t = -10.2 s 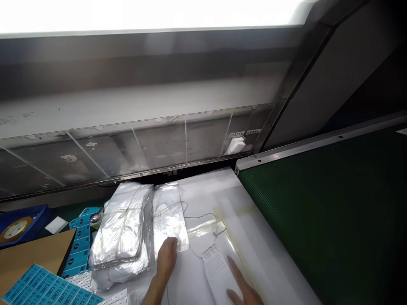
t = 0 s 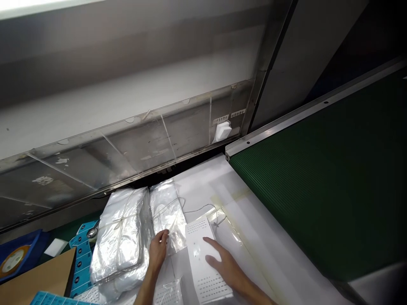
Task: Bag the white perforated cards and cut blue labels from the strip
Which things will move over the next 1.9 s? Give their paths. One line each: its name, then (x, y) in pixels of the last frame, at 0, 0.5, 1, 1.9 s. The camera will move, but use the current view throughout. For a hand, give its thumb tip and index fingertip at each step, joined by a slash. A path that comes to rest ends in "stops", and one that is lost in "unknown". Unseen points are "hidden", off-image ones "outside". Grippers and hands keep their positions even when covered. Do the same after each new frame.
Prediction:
white perforated card: (207, 258) (196, 251) (185, 256) outside
clear plastic bag: (169, 219) (168, 225) (165, 238) outside
left hand: (166, 231)/(169, 231) (166, 235)/(167, 238) (144, 231)/(146, 232) outside
right hand: (210, 254)/(206, 240) (196, 243)/(192, 236) (189, 250)/(184, 242) outside

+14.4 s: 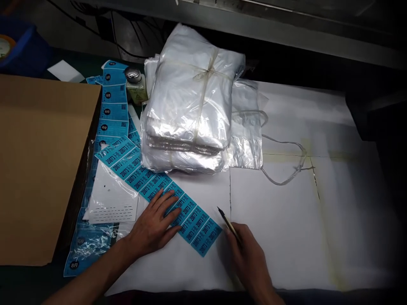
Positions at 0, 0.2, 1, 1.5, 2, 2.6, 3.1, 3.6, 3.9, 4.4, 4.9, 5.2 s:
thin craft knife with pale handle: (230, 227) (207, 235) (191, 217) (190, 216) (192, 217) (192, 219) (195, 222) (197, 224) (200, 227) (202, 229) (206, 233) (208, 236)
left hand: (176, 223)/(182, 210) (173, 218)/(179, 206) (172, 211)/(177, 200) stops
right hand: (226, 233)/(223, 229) (212, 244)/(205, 229) (198, 227)/(189, 213) (197, 226)/(189, 212) (200, 227)/(191, 214) (202, 231)/(193, 216) (206, 234)/(196, 219) (210, 237)/(200, 222) (212, 240)/(201, 225) (215, 243)/(204, 227) (220, 249)/(209, 231) (223, 252)/(212, 234)

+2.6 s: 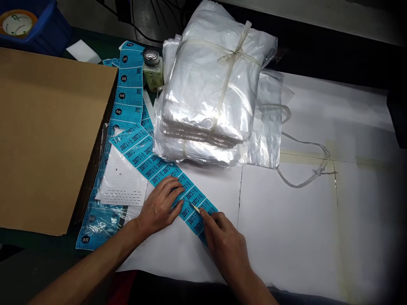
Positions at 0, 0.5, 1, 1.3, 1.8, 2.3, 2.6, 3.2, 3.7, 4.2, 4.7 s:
thin craft knife with pale handle: (199, 212) (202, 215) (204, 217) (206, 220) (209, 223) (212, 227) (214, 230) (218, 234) (221, 237) (224, 241) (227, 244)
right hand: (209, 224)/(201, 209) (213, 227)/(204, 212) (217, 231)/(207, 215) (219, 234)/(209, 218) (222, 238)/(212, 221) (226, 244)/(216, 226) (229, 247)/(219, 228) (234, 253)/(222, 232) (237, 259)/(225, 236) (240, 263)/(228, 239) (243, 266)/(232, 242)

